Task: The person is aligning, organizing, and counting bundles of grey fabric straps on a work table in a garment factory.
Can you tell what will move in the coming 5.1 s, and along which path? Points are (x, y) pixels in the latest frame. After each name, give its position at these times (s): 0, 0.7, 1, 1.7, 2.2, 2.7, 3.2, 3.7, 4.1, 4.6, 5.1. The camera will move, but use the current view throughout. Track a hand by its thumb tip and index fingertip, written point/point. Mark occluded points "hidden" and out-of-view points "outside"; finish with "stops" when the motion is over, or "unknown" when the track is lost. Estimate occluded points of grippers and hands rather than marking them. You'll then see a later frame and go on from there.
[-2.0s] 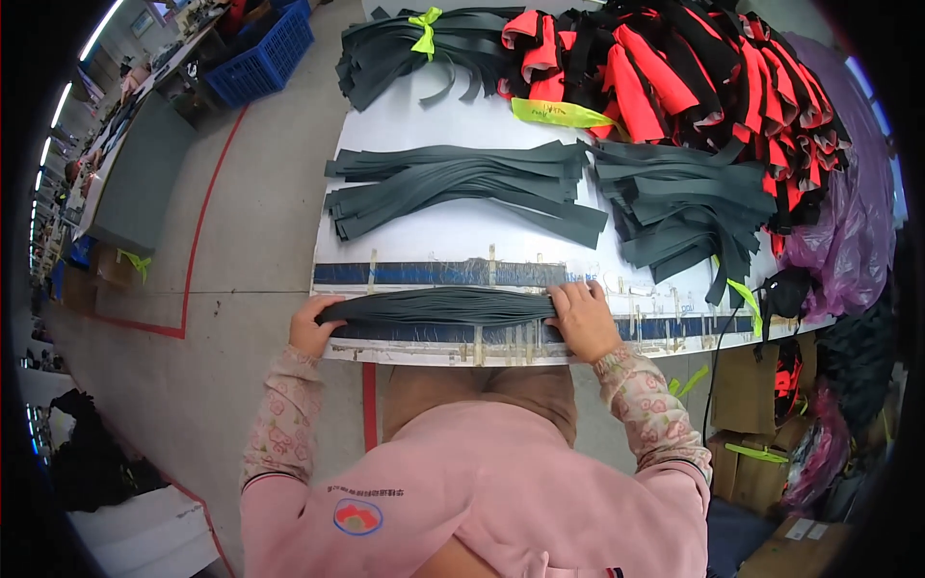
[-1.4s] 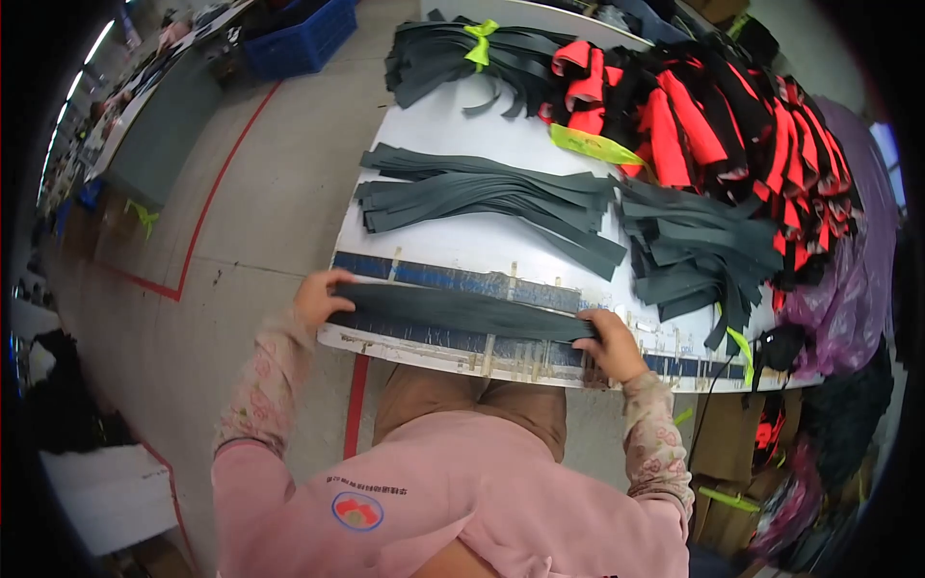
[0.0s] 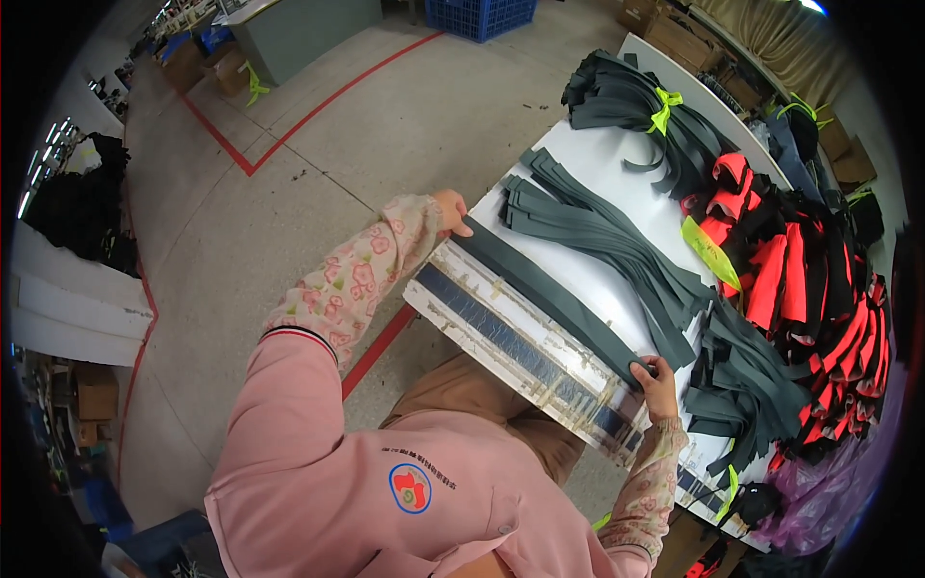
bundle of grey fabric straps: (556, 301) (556, 300) (557, 300) (556, 298) (562, 309) (552, 303) (551, 300) (574, 314) (575, 315) (548, 298) (554, 307)
small white chalk piece: hidden hidden hidden hidden hidden hidden (572, 314) (516, 279) (515, 280) (608, 345) (601, 353)
left hand: (470, 236)/(463, 219) (480, 209)/(467, 235) (487, 216)/(466, 234) (497, 270)/(509, 260) (486, 267)/(495, 264) (487, 264)/(499, 265) (496, 278)/(503, 271) (503, 280)/(503, 276) (505, 281)/(504, 278) (497, 278)/(500, 274) (492, 274)/(498, 269)
right hand: (633, 367)/(639, 364) (657, 377)/(656, 368) (655, 378)/(656, 370) (600, 385)/(635, 355) (581, 376)/(609, 352) (667, 431)/(671, 427) (580, 322)/(581, 316) (522, 281)/(525, 280) (521, 281)/(523, 279) (613, 348)/(614, 349) (605, 357)/(607, 356)

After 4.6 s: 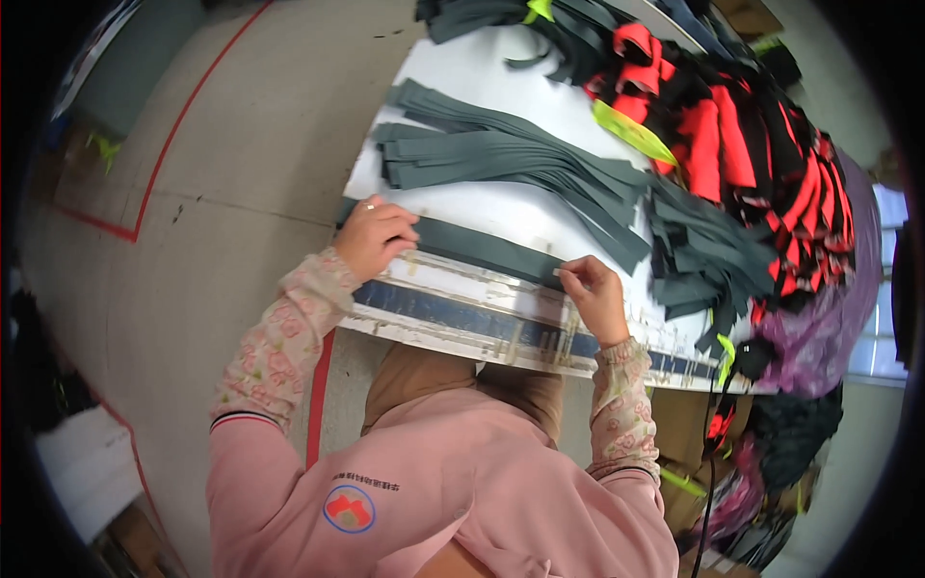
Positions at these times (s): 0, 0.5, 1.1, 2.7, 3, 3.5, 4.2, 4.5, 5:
bundle of grey fabric straps: (474, 247) (484, 252) (473, 243) (482, 249) (473, 247) (503, 258) (482, 250) (484, 250) (449, 241)
small white chalk piece: (558, 272) (553, 283) hidden (562, 275) (493, 243) (424, 242) (553, 282) (553, 282) (454, 235)
left hand: (409, 247)/(411, 242) (402, 246)/(406, 238) (398, 216)/(399, 216) (409, 245)/(407, 229) (403, 220)/(410, 211) (413, 239)/(414, 224) (411, 248)/(409, 225) (410, 247)/(410, 225) (407, 227)/(416, 221)
right hand: (564, 274)/(565, 274) (559, 286)/(560, 283) (473, 280)/(469, 255) (567, 278)/(565, 279) (502, 243)/(502, 225) (432, 243)/(434, 240) (561, 285)/(560, 283) (562, 283)/(560, 284) (463, 236)/(460, 228)

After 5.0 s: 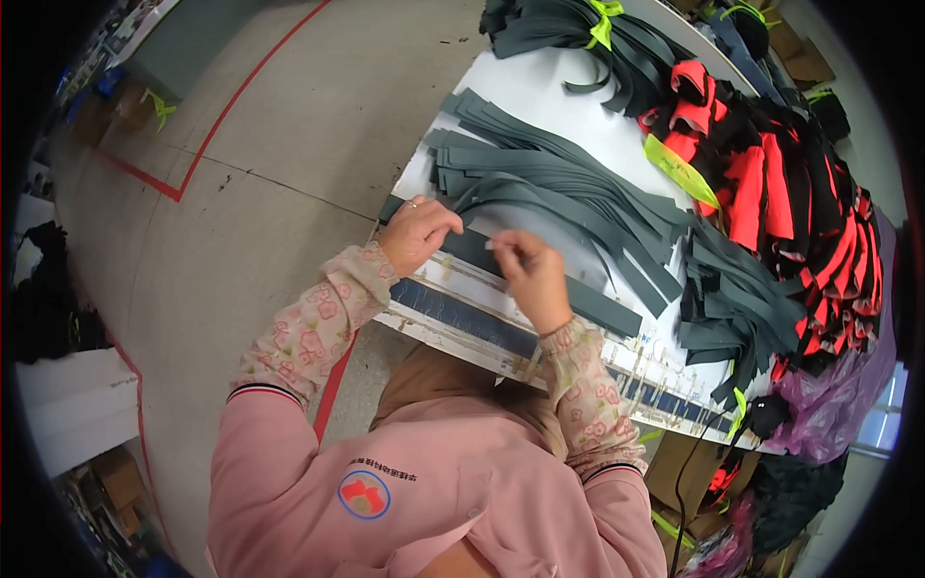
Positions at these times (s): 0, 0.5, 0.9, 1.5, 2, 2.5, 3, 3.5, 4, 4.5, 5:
bundle of grey fabric straps: (484, 251) (538, 271) (511, 263) (518, 262) (490, 253) (533, 257) (513, 260) (519, 257) (511, 248) (534, 254) (518, 252)
small white chalk piece: (490, 246) (460, 248) (581, 296) (580, 306) (501, 243) (459, 248) (584, 294) (577, 304) (523, 255) (460, 249) (558, 283)
left hand: (446, 231)/(455, 227) (451, 244)/(458, 229) (449, 249)/(453, 230) (446, 252)/(450, 229) (445, 230)/(454, 227) (449, 241)/(455, 230) (451, 251)/(453, 232) (446, 253)/(450, 229) (449, 232)/(456, 228) (450, 244)/(458, 234) (452, 246)/(459, 235)
right hand: (498, 248)/(497, 240) (468, 251)/(470, 244) (589, 297)/(587, 296) (588, 309)/(587, 309) (507, 249)/(507, 232) (466, 250)/(468, 246) (593, 295)/(590, 294) (585, 307)/(587, 305) (520, 266)/(530, 231) (468, 251)/(467, 247) (568, 283)/(564, 281)

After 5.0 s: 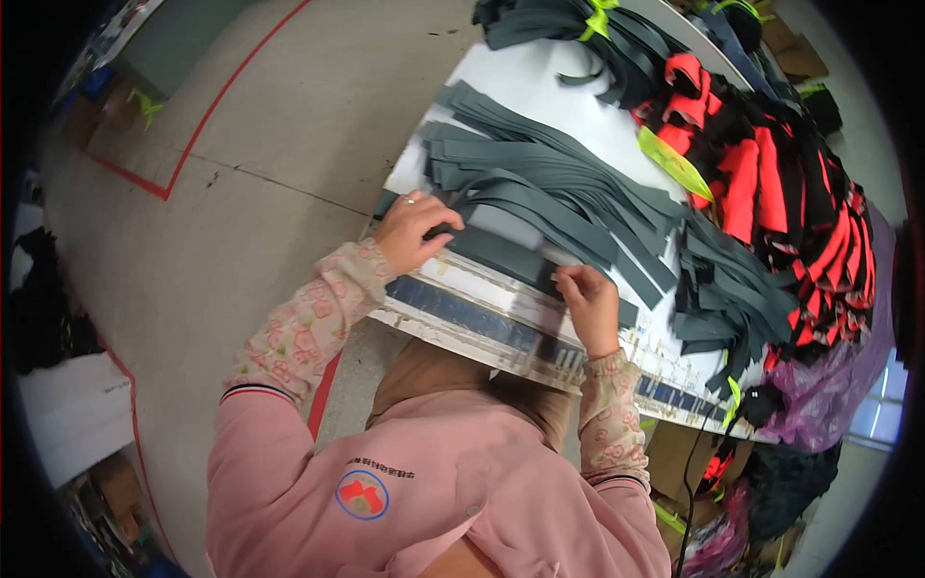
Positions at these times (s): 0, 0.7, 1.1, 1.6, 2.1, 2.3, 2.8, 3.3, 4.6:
small white chalk piece: (554, 276) (571, 301) (497, 311) (452, 247) (452, 253) (522, 265) (574, 299) (551, 296) (454, 249)
right hand: (564, 276)/(560, 274) (578, 302)/(577, 299) (507, 311)/(500, 287) (460, 252)/(461, 246) (463, 252)/(464, 249) (531, 266)/(529, 263) (580, 302)/(581, 301) (566, 296)/(565, 291) (460, 252)/(461, 248)

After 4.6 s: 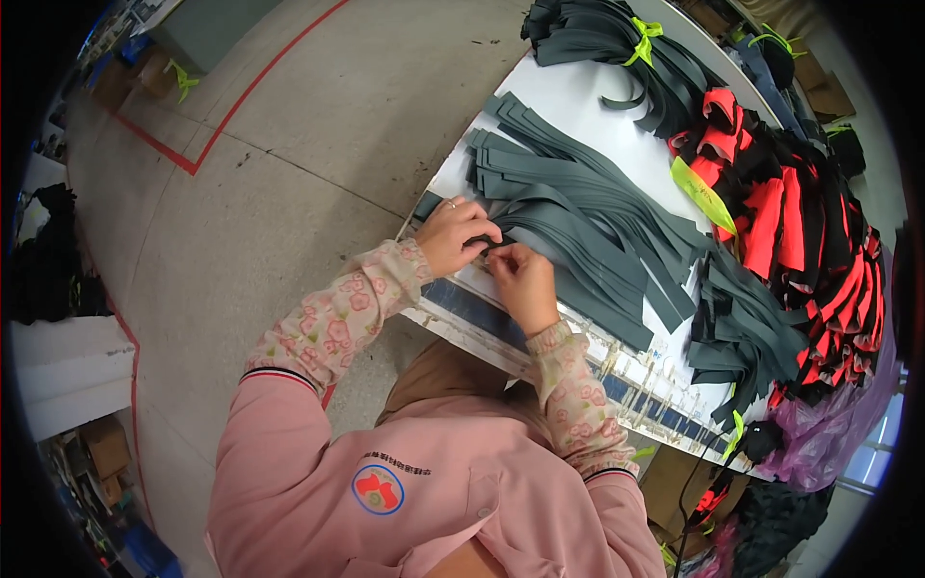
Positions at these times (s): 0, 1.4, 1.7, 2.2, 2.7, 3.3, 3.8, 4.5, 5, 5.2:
small white chalk piece: (488, 256) (518, 322) (514, 256) (497, 253) (493, 251) (537, 272) (597, 318) (600, 312) (519, 256) (512, 277)
right hand: (494, 259)/(495, 256) (536, 313)/(532, 293) (520, 260)/(519, 246) (505, 254)/(507, 246) (500, 253)/(503, 248) (545, 272)/(545, 271) (603, 321)/(605, 319) (609, 314)/(606, 314) (525, 261)/(532, 240) (518, 278)/(519, 267)

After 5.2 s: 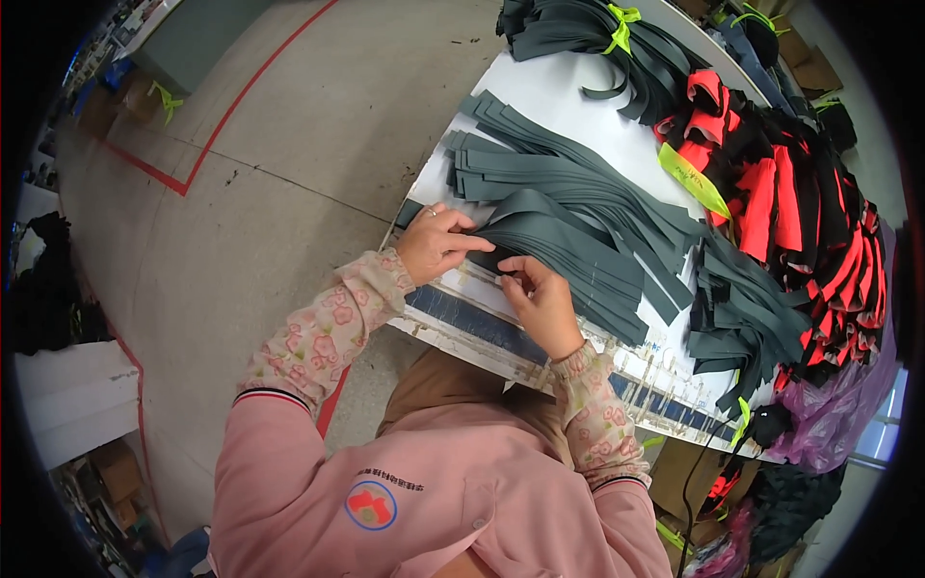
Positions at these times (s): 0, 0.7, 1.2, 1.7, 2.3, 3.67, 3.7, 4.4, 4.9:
small white chalk piece: (500, 279) (599, 320) (455, 305) (582, 317) (610, 313) (545, 282) (557, 286) (592, 312) (579, 310)
right hand: (506, 280)/(506, 268) (608, 327)/(643, 309) (471, 309)/(466, 301) (589, 321)/(600, 297) (616, 315)/(625, 299) (550, 281)/(548, 279) (567, 286)/(565, 284) (598, 312)/(599, 311) (590, 309)/(586, 309)

